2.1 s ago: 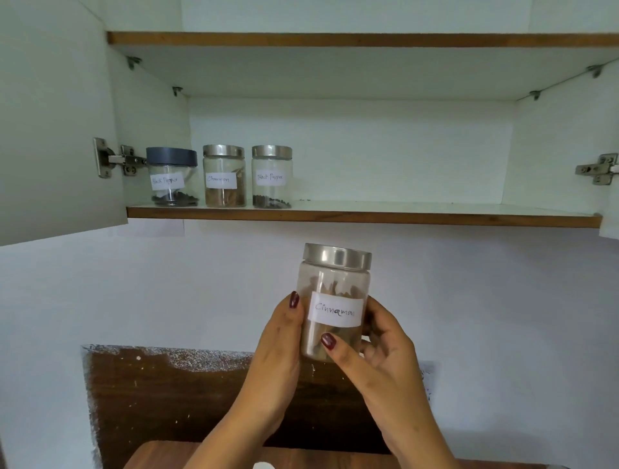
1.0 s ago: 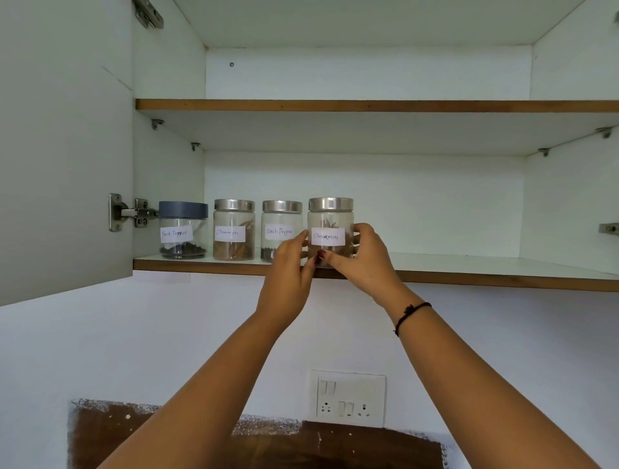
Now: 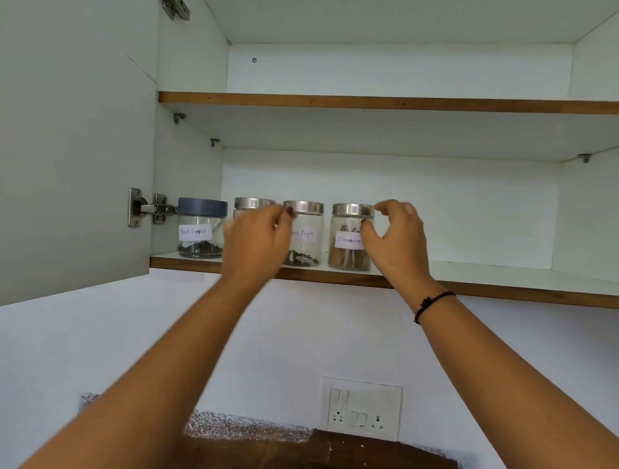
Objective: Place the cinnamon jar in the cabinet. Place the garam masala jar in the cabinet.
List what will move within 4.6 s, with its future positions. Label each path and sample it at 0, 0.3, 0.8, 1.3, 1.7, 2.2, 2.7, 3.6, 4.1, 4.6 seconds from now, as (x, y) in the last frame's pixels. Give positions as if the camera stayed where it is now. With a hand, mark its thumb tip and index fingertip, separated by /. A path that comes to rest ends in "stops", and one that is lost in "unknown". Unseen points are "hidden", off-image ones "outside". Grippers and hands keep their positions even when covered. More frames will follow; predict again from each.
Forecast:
cinnamon jar with steel lid: (351, 238) (351, 238) (351, 238) (351, 238) (351, 238) (348, 237) (332, 236) (319, 243) hidden hidden
black pepper jar with grey lid: (201, 228) (201, 228) (190, 227) (187, 228) (176, 212) (176, 212) (176, 212) (176, 212) hidden hidden
cinnamon jar with steel lid: (250, 208) (250, 208) (242, 228) (231, 228) (237, 236) (237, 236) (237, 236) (237, 236) hidden hidden
black pepper jar with steel lid: (303, 234) (303, 234) (303, 234) (303, 234) (303, 234) (299, 234) (288, 233) (277, 241) hidden hidden
left hand: (288, 209)/(293, 217) (244, 199)/(252, 186) (200, 203)/(210, 200) (198, 202)/(210, 202) (258, 197)/(280, 179) (261, 202)/(299, 190) (255, 206)/(290, 194) (273, 347)/(284, 329) outside outside
right hand: (366, 220)/(377, 207) (301, 219)/(283, 191) (266, 210)/(259, 212) (258, 209)/(251, 211) (326, 199)/(309, 178) (383, 216)/(363, 208) (362, 220)/(351, 216) (305, 311)/(303, 313) outside outside

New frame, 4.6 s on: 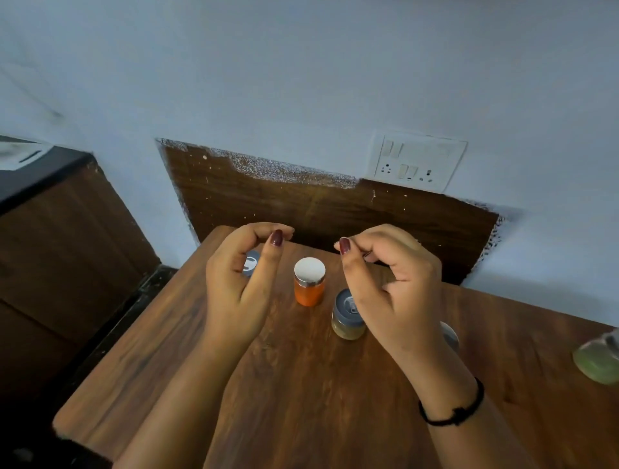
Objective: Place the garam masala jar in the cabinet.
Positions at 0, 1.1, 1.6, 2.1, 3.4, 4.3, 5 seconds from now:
garam masala jar with grey lid: (251, 266) (241, 262) (246, 266) (249, 256) (375, 257) (430, 254) (474, 256)
left hand: (268, 229)/(288, 226) (251, 274)/(235, 245) (256, 277)/(241, 250) (252, 259)/(241, 234) (374, 224)/(353, 195) (373, 223)/(421, 228) (409, 217)/(424, 240)
right hand: (351, 239)/(343, 244) (248, 275)/(258, 239) (258, 272)/(261, 245) (283, 263)/(282, 244) (374, 266)/(375, 240) (488, 257)/(475, 225) (457, 258)/(481, 224)

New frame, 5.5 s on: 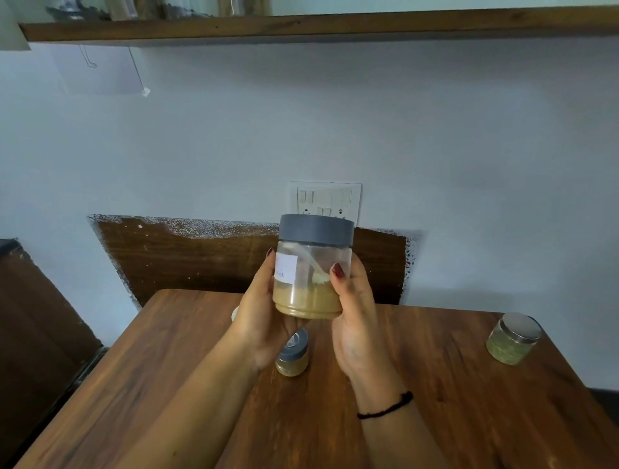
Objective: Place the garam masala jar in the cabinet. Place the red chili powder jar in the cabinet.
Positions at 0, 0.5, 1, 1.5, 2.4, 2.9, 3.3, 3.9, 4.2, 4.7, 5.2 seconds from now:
garam masala jar with grey lid: (312, 267) (307, 263) (299, 258) (308, 251) (298, 48) outside outside outside outside outside outside
left hand: (279, 253)/(314, 258) (270, 249)/(307, 250) (259, 236)/(294, 243) (273, 234)/(297, 236) (271, 101)/(254, 50) outside outside outside outside (275, 2)/outside (250, 144)/(261, 136)
right hand: (329, 263)/(324, 242) (343, 255)/(336, 241) (291, 277)/(318, 235) (291, 275)/(328, 227) (283, 88)/(330, 14) outside outside outside outside outside (286, 123)/(288, 122)

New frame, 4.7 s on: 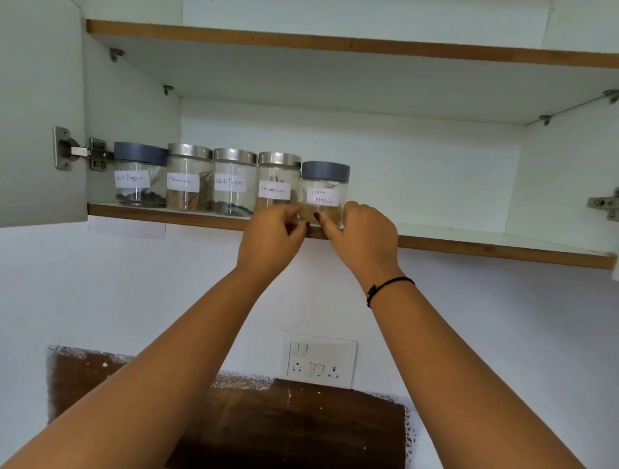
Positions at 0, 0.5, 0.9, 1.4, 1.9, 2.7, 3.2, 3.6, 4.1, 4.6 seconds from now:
red chili powder jar with steel lid: outside outside outside outside outside (187, 435) (238, 369) (288, 337) (319, 336) (359, 343)
left hand: (304, 220)/(306, 203) (267, 336)/(278, 325) (212, 451)/(222, 431) outside outside (186, 417)/(195, 390) (243, 329)/(239, 308) (252, 316)/(292, 325) (277, 313)/(306, 305) (308, 326)/(327, 321)
right hand: (322, 209)/(346, 217) (308, 329)/(309, 324) (243, 445)/(240, 440) outside outside outside/(208, 425) (213, 404)/(272, 347) (282, 378)/(313, 334) (330, 356)/(350, 321) (322, 337)/(372, 301)

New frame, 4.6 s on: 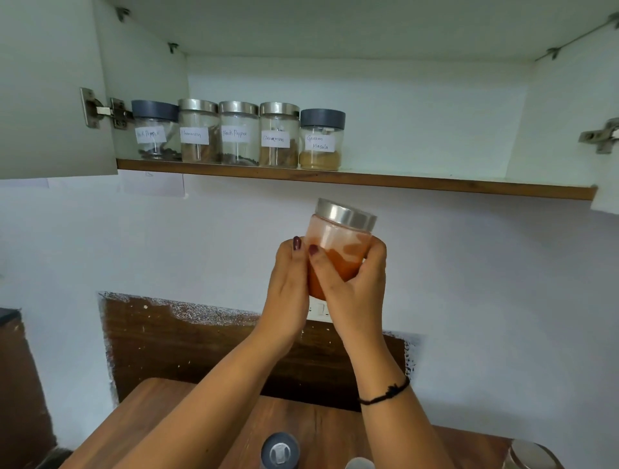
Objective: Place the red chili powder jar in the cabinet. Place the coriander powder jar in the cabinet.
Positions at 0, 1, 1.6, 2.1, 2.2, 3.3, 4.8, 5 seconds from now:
red chili powder jar with steel lid: (337, 250) (325, 237) (365, 214) (376, 138) (374, 130) (364, 140) hidden hidden
left hand: (300, 242)/(318, 242) (296, 242)/(316, 235) (343, 233)/(341, 207) (353, 167)/(350, 138) (354, 158)/(350, 130) (348, 160)/(349, 156) (285, 315)/(296, 317) (274, 345)/(283, 345)
right hand: (309, 247)/(354, 225) (350, 234)/(352, 215) (354, 245)/(389, 198) (364, 167)/(399, 124) (364, 156)/(397, 116) (358, 159)/(382, 147) (311, 320)/(312, 334) (297, 343)/(298, 358)

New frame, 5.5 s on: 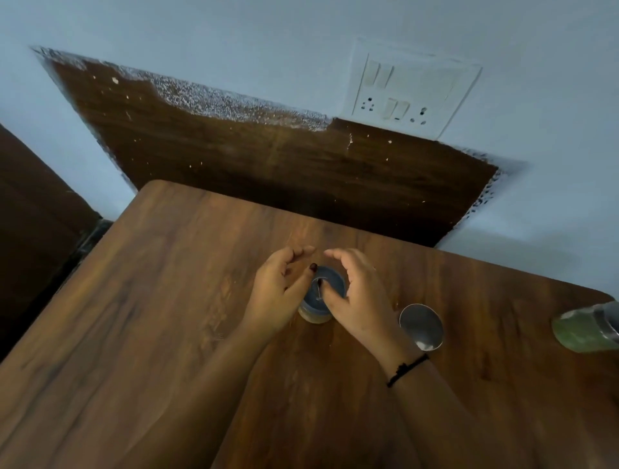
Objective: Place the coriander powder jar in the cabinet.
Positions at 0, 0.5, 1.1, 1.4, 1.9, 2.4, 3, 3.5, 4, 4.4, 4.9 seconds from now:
coriander powder jar with grey lid: (320, 296) (319, 294) (330, 272) (364, 269) (432, 282) (493, 281) (515, 271) (482, 259) (525, 251) (547, 246) (535, 237)
left hand: (308, 265)/(312, 251) (331, 313)/(308, 274) (341, 302)/(321, 243) (364, 308)/(351, 225) (447, 242)/(429, 220) (472, 201)/(487, 210) (489, 268)/(455, 226) (516, 255)/(441, 217) (568, 203)/(506, 194) (562, 260)/(494, 196) (496, 206)/(528, 205)
right hand: (321, 281)/(326, 250) (326, 320)/(340, 259) (340, 330)/(362, 271) (351, 318)/(372, 258) (533, 288)/(428, 249) (618, 374)/(487, 250) (591, 361)/(529, 250) (561, 338)/(529, 230) (580, 349)/(501, 237) (583, 339)/(542, 241) outside/(555, 248)

